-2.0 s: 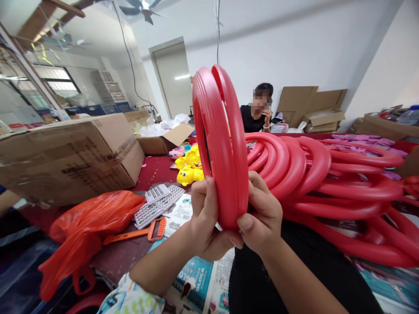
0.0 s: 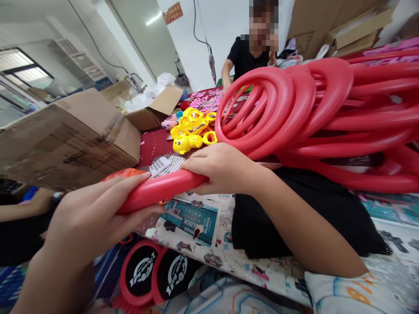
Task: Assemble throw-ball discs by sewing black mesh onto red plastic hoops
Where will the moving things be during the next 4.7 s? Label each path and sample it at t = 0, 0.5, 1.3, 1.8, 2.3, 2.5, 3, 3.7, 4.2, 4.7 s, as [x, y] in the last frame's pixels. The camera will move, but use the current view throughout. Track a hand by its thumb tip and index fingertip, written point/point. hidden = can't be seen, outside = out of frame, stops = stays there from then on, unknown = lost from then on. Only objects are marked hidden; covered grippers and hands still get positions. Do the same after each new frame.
red hoop with black mesh: [162, 188] [150, 181] [165, 179] [167, 184] [165, 188] [166, 187] [158, 191] [150, 193] [150, 196] [169, 186]
left hand: [150, 198]/[142, 176] [120, 195]/[122, 172] [151, 189]/[149, 177] [164, 197]/[155, 180] [171, 207]/[163, 185] [158, 211]/[147, 190] [143, 217]/[133, 191] [135, 222]/[132, 190] [132, 227]/[128, 192] [175, 208]/[159, 181]
right hand: [190, 182]/[184, 173] [197, 172]/[200, 168] [198, 169]/[199, 165] [191, 182]/[193, 171] [182, 193]/[183, 183] [193, 187]/[187, 174] [184, 189]/[184, 178] [173, 188]/[172, 171] [176, 189]/[174, 176] [192, 186]/[185, 174]

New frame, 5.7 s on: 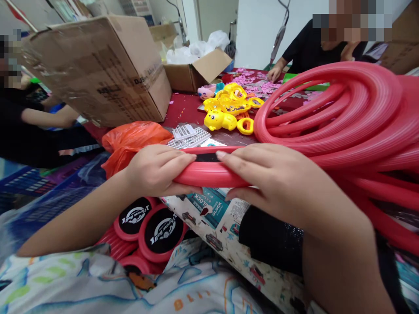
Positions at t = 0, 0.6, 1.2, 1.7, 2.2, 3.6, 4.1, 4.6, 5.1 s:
red hoop with black mesh: [207, 166] [216, 164] [215, 163] [211, 162] [208, 167] [218, 165] [219, 162] [209, 170] [192, 164]
left hand: [200, 191]/[196, 162] [211, 194]/[209, 151] [203, 187]/[196, 150] [206, 187]/[203, 152] [201, 189]/[203, 164] [212, 193]/[210, 153] [196, 187]/[193, 151] [199, 189]/[192, 155] [165, 167]/[164, 142]
right hand: [233, 180]/[225, 154] [223, 176]/[225, 158] [227, 183]/[227, 151] [226, 176]/[227, 157] [215, 192]/[214, 170] [230, 167]/[238, 164] [237, 176]/[240, 148] [223, 184]/[231, 162] [230, 171]/[237, 165]

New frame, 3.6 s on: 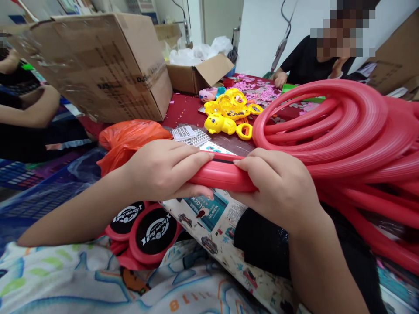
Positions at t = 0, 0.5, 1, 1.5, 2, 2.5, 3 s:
red hoop with black mesh: [219, 170] [221, 168] [210, 175] [193, 167] [199, 168] [205, 168] [200, 162]
left hand: [213, 197]/[213, 158] [198, 191]/[196, 155] [200, 193]/[195, 159] [165, 168]/[166, 144] [172, 173]/[167, 156] [209, 180]/[202, 159] [177, 175]/[184, 148]
right hand: [231, 173]/[239, 170] [237, 182]/[241, 155] [223, 189]/[231, 168] [231, 177]/[237, 170] [239, 173]/[242, 165] [221, 176]/[227, 163] [232, 172]/[237, 172]

